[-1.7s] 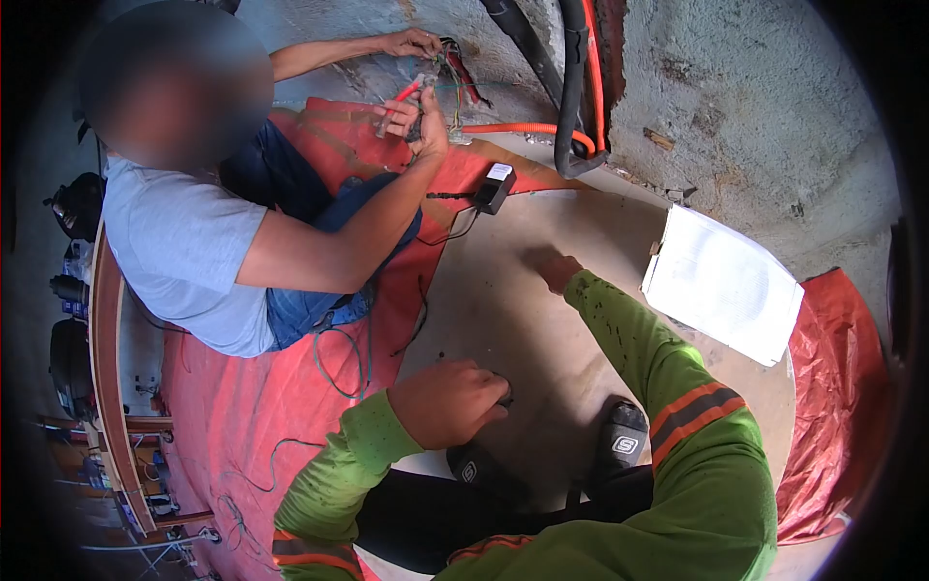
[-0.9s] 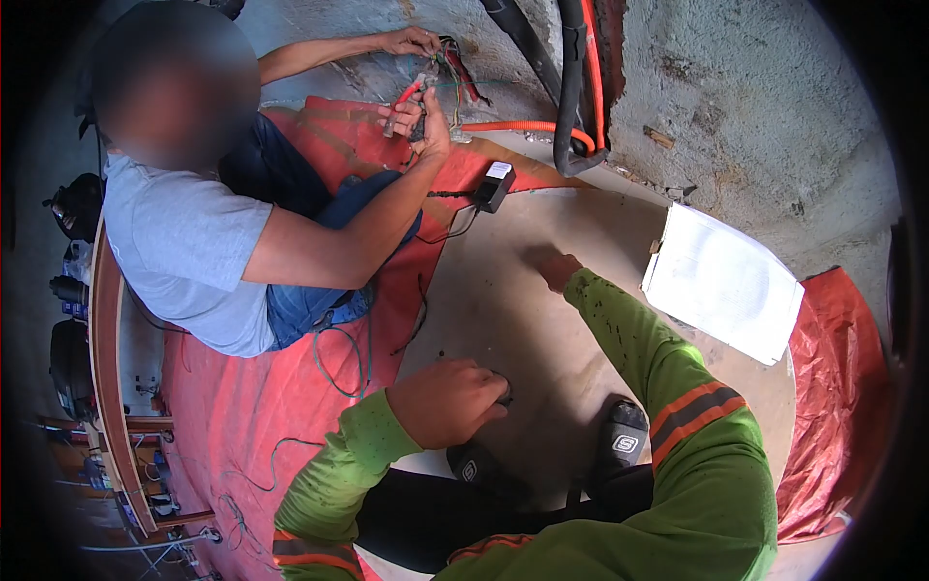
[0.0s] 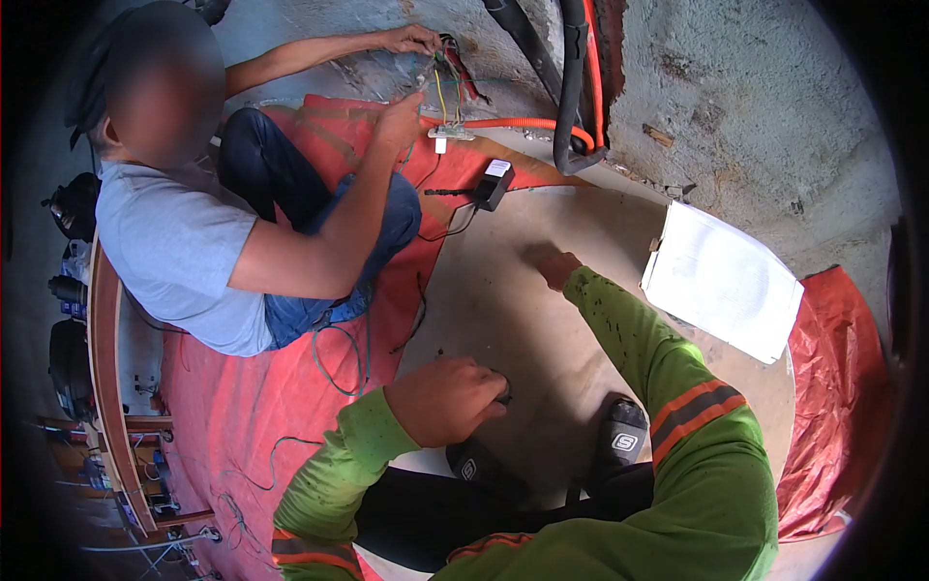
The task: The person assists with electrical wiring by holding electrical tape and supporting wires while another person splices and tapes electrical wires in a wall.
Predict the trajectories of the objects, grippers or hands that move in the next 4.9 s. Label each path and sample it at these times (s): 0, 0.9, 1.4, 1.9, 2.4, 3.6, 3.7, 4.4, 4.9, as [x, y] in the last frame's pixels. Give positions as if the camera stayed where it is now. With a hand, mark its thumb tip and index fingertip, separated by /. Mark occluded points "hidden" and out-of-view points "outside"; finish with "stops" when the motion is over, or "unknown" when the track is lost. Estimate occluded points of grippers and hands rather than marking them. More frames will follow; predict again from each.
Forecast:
black electrical tape roll: [504, 392] [502, 393] [503, 391] [503, 391] [502, 391] [484, 343] [472, 316] [388, 206] [382, 206]
left hand: [499, 414]/[493, 397] [496, 415]/[489, 399] [498, 413]/[491, 397] [498, 413]/[492, 396] [497, 413]/[490, 397] [490, 367]/[480, 355] [476, 340]/[467, 329] [390, 222]/[398, 212] [392, 221]/[395, 216]

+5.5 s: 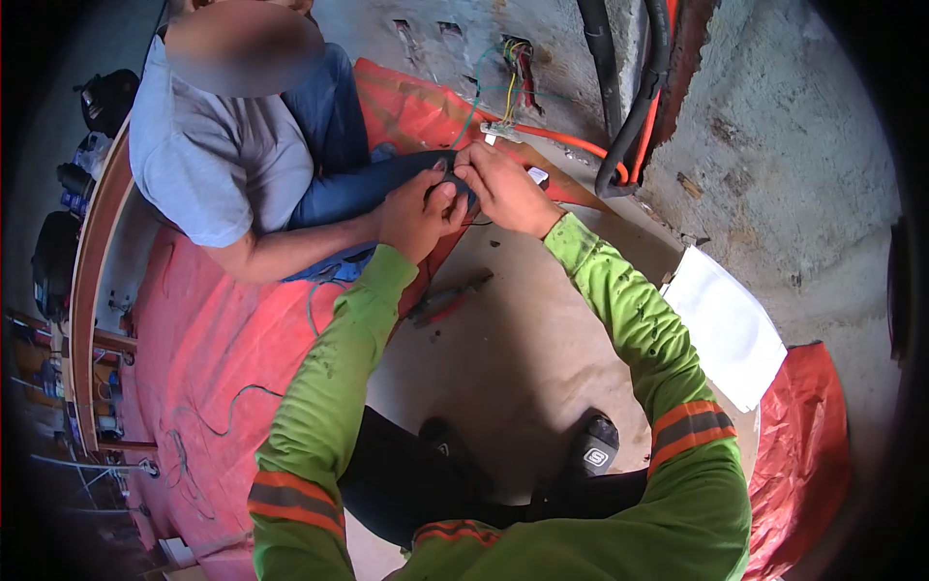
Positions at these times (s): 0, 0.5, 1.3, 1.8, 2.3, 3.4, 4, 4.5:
black electrical tape roll: [444, 171] [443, 136] [442, 77] stops
left hand: [455, 190]/[446, 184] [400, 166]/[388, 142] [407, 194]/[407, 174] [449, 274]/[456, 259] [453, 280]/[459, 264] stops
right hand: [460, 172]/[463, 167] [467, 120]/[470, 117] [456, 84]/[452, 68] [507, 224]/[498, 218] [531, 321]/[530, 311] [544, 317]/[539, 308] stops

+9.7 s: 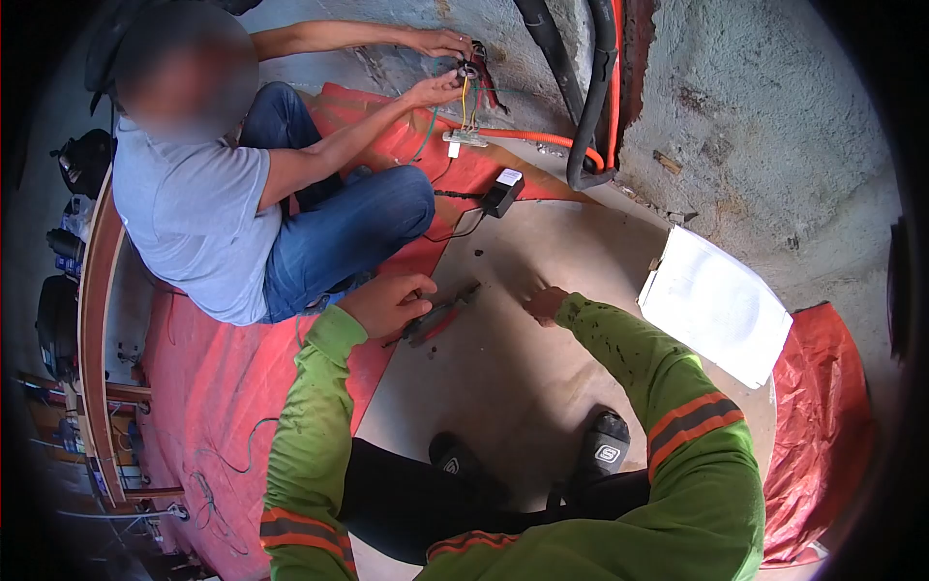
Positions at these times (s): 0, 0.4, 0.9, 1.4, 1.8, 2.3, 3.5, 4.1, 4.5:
electrical outlet with yellow and green wires: [464, 138] [464, 138] [464, 138] [477, 130] [487, 129] [480, 124] [477, 135] stops
left hand: [427, 307]/[430, 288] [426, 308]/[429, 289] [462, 159]/[461, 154] [467, 126]/[463, 120] [463, 113]/[466, 114] [462, 101]/[462, 102] [469, 114]/[467, 116] stops
right hand: [536, 315]/[533, 312] [536, 315]/[534, 313] [531, 293]/[535, 262] [530, 296]/[536, 264] [528, 299]/[534, 269] [543, 301]/[538, 272] unknown

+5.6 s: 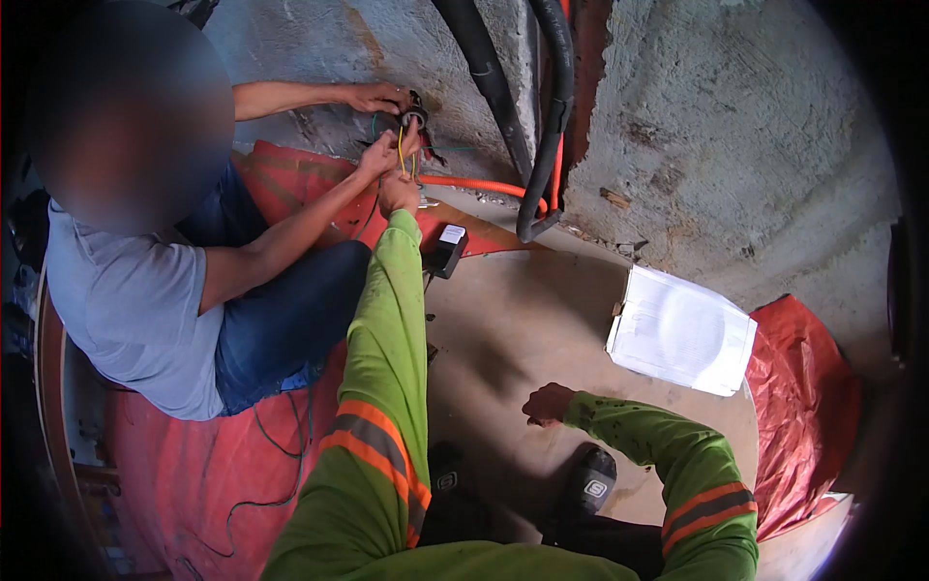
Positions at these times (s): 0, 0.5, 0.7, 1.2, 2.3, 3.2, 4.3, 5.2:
right hand: [529, 425]/[537, 415] [525, 427]/[530, 416] [525, 427]/[530, 416] [524, 428]/[528, 417] [527, 429]/[531, 420] [526, 429]/[530, 420] [499, 352]/[496, 348] [486, 248]/[491, 249]

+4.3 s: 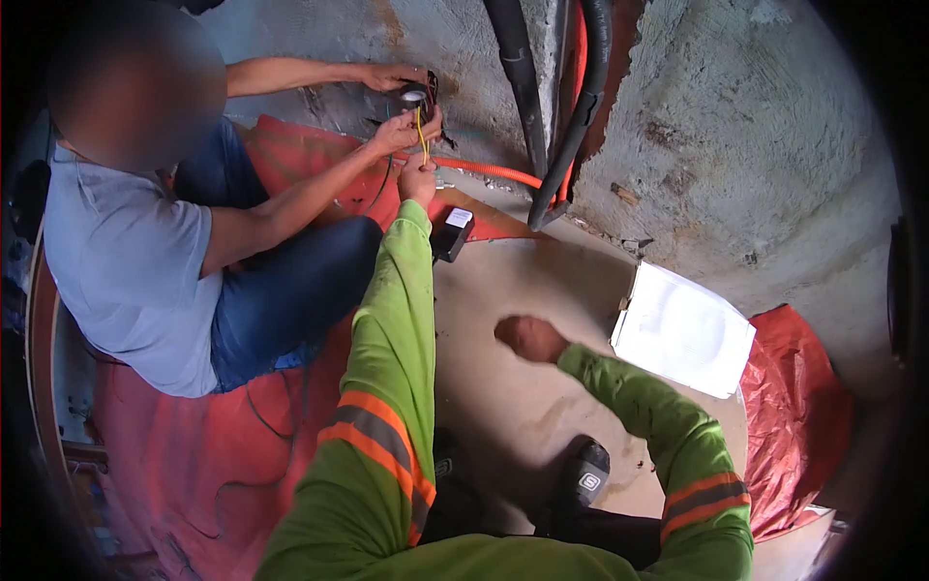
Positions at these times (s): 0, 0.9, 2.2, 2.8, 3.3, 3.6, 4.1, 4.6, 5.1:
right hand: [502, 339]/[500, 335] [497, 234]/[500, 235] [475, 224]/[482, 218] [481, 218]/[484, 217] stops

